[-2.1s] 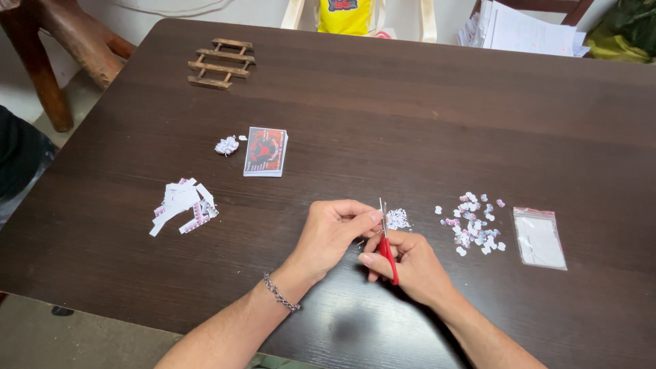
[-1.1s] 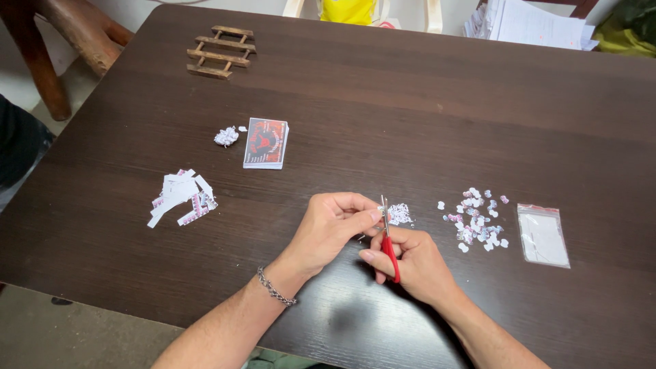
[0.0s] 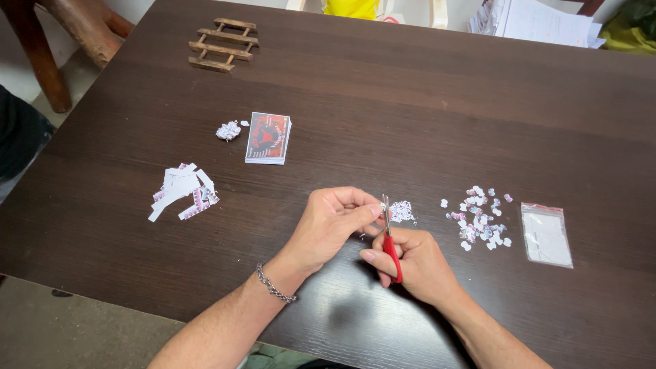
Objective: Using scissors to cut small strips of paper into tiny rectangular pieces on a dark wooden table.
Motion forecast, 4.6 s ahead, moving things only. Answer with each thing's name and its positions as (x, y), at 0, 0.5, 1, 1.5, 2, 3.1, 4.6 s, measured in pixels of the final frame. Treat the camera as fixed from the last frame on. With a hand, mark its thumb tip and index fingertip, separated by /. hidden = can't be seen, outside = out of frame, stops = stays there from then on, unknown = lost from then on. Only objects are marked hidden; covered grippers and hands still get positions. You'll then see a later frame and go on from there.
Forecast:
red-handled scissors: (391, 242) (382, 248) (383, 250) (374, 256) (377, 250) (377, 251) (373, 256)
tiny white paper piece: (383, 206) (369, 213) (346, 219) (354, 220) (368, 220) (365, 218) (359, 231)
left hand: (379, 208)/(381, 214) (366, 214)/(369, 220) (345, 223)/(344, 219) (351, 221)/(349, 203) (364, 222)/(358, 208) (360, 215)/(340, 199) (356, 234)/(344, 205)
right hand: (362, 252)/(387, 268) (355, 262)/(386, 275) (360, 272)/(372, 283) (350, 279)/(358, 274) (352, 266)/(365, 277) (350, 267)/(374, 283) (347, 277)/(365, 285)

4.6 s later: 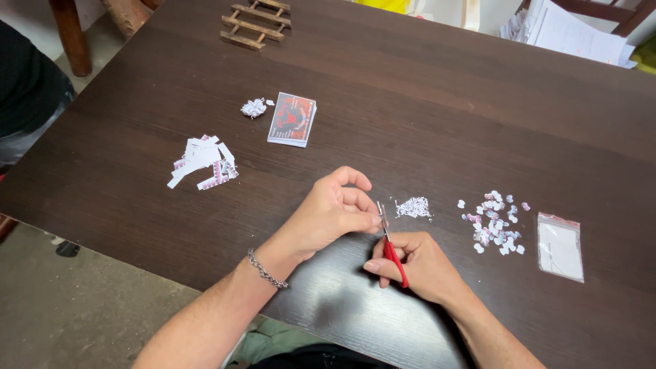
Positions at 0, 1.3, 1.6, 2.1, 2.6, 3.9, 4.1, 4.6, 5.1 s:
red-handled scissors: (390, 246) (389, 246) (389, 245) (391, 244) (393, 242) (391, 251) (391, 283) (393, 291) (391, 300)
tiny white paper piece: (380, 219) (380, 219) (380, 219) (379, 216) (381, 211) (367, 193) (393, 199) hidden hidden
left hand: (378, 221)/(368, 192) (376, 220)/(369, 193) (375, 222)/(369, 195) (377, 217)/(366, 192) (375, 211)/(361, 183) (362, 192)/(345, 171) (390, 199)/(381, 177) (467, 186)/(477, 180) (385, 206)/(371, 222)
right hand: (362, 263)/(378, 273) (362, 262)/(379, 272) (361, 261)/(383, 274) (363, 257)/(389, 275) (367, 256)/(379, 269) (367, 282)/(375, 279) (396, 332)/(367, 306) (396, 333)/(379, 320) (399, 344)/(378, 331)

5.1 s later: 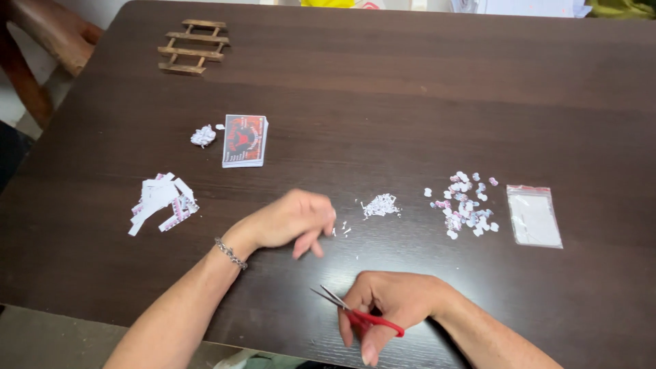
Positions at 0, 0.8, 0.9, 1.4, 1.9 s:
red-handled scissors: (356, 313) (350, 297) (350, 294) (348, 292) (343, 273)
left hand: (337, 216)/(327, 235) (195, 211)/(166, 181) (180, 224)/(129, 186) (173, 206)/(174, 182) (223, 219)/(210, 200)
right hand: (365, 360)/(350, 347) (352, 337)/(331, 325) (352, 334)/(331, 323) (350, 326)/(331, 320) (332, 302)/(321, 298)

